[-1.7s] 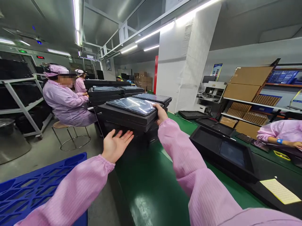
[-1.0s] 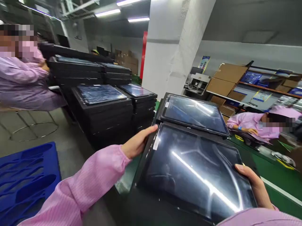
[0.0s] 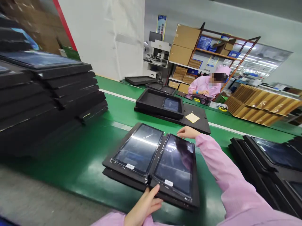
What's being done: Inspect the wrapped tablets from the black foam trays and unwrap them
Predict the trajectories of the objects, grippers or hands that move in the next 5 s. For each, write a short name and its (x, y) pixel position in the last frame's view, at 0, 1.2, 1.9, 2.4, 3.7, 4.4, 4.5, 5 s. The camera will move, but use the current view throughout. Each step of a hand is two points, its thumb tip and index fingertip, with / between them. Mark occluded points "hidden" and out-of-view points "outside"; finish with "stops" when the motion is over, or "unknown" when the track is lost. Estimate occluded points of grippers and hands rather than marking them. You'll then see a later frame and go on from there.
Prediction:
black foam tray: (156, 162) (164, 160) stops
film-wrapped tablet: (139, 148) (146, 152) (149, 152) (149, 152) (150, 155) (149, 149) stops
film-wrapped tablet: (176, 163) (182, 164) stops
left hand: (160, 185)/(163, 184) (111, 162)/(119, 159) (129, 169)/(133, 164) (128, 161)/(129, 168) (122, 176)/(120, 153) (129, 164)/(118, 142) (130, 164)/(131, 143) (167, 187)/(174, 174)
right hand: (174, 135)/(175, 135) (195, 149)/(199, 144) (166, 139)/(166, 134) (169, 134)/(168, 130) (138, 204)/(154, 198) (187, 138)/(184, 132) (197, 146)/(193, 141) (198, 176)/(196, 163)

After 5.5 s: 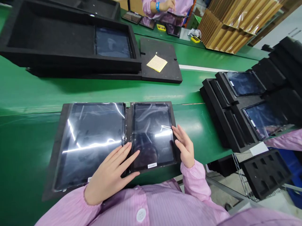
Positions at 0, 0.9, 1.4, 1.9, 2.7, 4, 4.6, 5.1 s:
film-wrapped tablet: (92, 144) (92, 144) (92, 144) (92, 144) (92, 144) (100, 150) (89, 157) (104, 143)
film-wrapped tablet: (152, 136) (155, 138) (154, 138) (154, 138) (153, 135) (106, 137) (96, 142) (109, 129)
left hand: (137, 167)/(139, 149) (137, 166)/(121, 137) (137, 166)/(118, 138) (136, 164)/(119, 138) (136, 160)/(132, 140) (71, 159)/(73, 148) (67, 151)/(71, 145) (79, 154)/(75, 130)
right hand: (175, 139)/(176, 125) (165, 126)/(165, 130) (205, 133)/(204, 135) (139, 96)/(138, 89) (166, 133)/(168, 127) (119, 140)/(125, 121) (116, 141)/(130, 119) (139, 120)/(136, 115)

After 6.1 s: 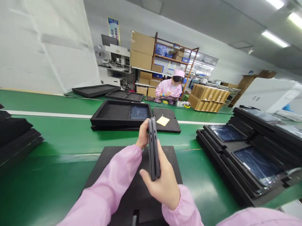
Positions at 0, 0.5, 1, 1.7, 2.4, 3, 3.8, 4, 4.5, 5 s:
film-wrapped tablet: (155, 149) (162, 147) (170, 142) (172, 144) (172, 144) (169, 146) (168, 142) (168, 142) (168, 142) (164, 132)
film-wrapped tablet: (151, 149) (157, 147) (162, 142) (163, 144) (163, 144) (162, 146) (161, 142) (161, 142) (162, 142) (158, 135)
left hand: (148, 118)/(150, 125) (155, 119)/(157, 127) (158, 119)/(157, 128) (159, 121)/(157, 129) (160, 121)/(158, 129) (160, 120)/(157, 129) (159, 118)/(158, 128) (159, 119)/(157, 129) (160, 118)/(156, 129) (154, 116)/(154, 126)
right hand: (143, 171)/(154, 138) (152, 172)/(161, 136) (177, 154)/(168, 137) (178, 155)/(171, 138) (178, 157)/(170, 141) (166, 174)/(167, 137) (164, 169)/(165, 135) (164, 168)/(166, 135) (168, 168)/(166, 136) (165, 153)/(165, 134)

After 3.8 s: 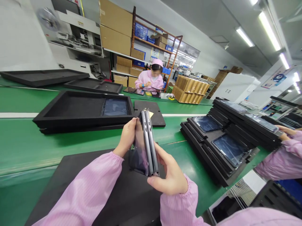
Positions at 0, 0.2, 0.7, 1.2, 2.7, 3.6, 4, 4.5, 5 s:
film-wrapped tablet: (150, 144) (151, 144) (151, 144) (145, 131) (158, 180) (157, 182) (161, 181) (165, 175) (148, 158)
film-wrapped tablet: (142, 144) (142, 144) (142, 145) (138, 136) (146, 181) (147, 182) (148, 181) (153, 173) (139, 165)
left hand: (138, 115)/(138, 127) (138, 116)/(137, 127) (139, 115)/(137, 127) (133, 112)/(134, 123) (148, 130)/(149, 138) (150, 132)/(149, 140) (152, 132)/(152, 140) (139, 131)/(143, 130) (127, 111)/(132, 123)
right hand: (145, 180)/(146, 137) (145, 179)/(147, 137) (149, 181)/(148, 137) (147, 159)/(146, 135) (149, 183)/(159, 145) (150, 185)/(160, 145) (150, 179)/(161, 143) (160, 166)/(167, 139) (143, 209)/(153, 153)

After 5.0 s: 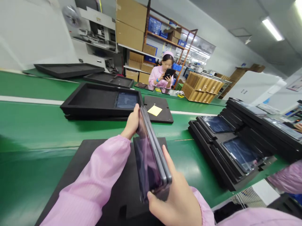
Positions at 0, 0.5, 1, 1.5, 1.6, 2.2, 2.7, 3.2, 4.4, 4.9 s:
film-wrapped tablet: (156, 151) (143, 146) (144, 145) (145, 143) (145, 143) (147, 146) (147, 149) (150, 157) (139, 145) (152, 136)
film-wrapped tablet: (147, 156) (135, 147) (136, 147) (137, 145) (137, 145) (138, 148) (139, 151) (140, 158) (135, 146) (143, 139)
left hand: (138, 104)/(142, 117) (130, 97)/(131, 114) (133, 99)/(130, 114) (134, 98)/(132, 114) (134, 99)/(132, 114) (135, 98)/(134, 114) (138, 98)/(138, 116) (145, 100)/(146, 118) unknown
right hand: (150, 196)/(162, 146) (140, 195)/(136, 151) (146, 195)/(137, 151) (145, 190)/(141, 167) (147, 186)/(147, 174) (154, 168)/(156, 175) (157, 174)/(156, 178) (154, 173)/(157, 180) (143, 173)/(140, 148) (142, 160)/(142, 144)

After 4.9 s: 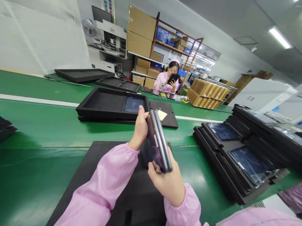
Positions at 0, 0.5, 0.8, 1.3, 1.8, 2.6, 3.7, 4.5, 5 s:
film-wrapped tablet: (161, 141) (158, 148) (159, 145) (161, 144) (171, 148) (165, 149) (167, 144) (163, 144) (164, 141)
film-wrapped tablet: (153, 143) (151, 149) (151, 145) (152, 144) (158, 147) (156, 148) (158, 143) (154, 144) (154, 141)
left hand: (141, 101)/(153, 120) (155, 104)/(152, 124) (155, 104)/(153, 121) (157, 105)/(153, 120) (159, 113)/(161, 124) (155, 111)/(157, 123) (153, 110)/(156, 121) (151, 109)/(153, 120) (150, 108)/(152, 119)
right hand: (151, 164)/(150, 148) (138, 184)/(149, 144) (135, 184)/(151, 140) (165, 160)/(156, 139) (173, 153)/(162, 138) (168, 153)/(161, 136) (171, 157)/(158, 137) (164, 156)/(163, 135) (168, 155)/(161, 135)

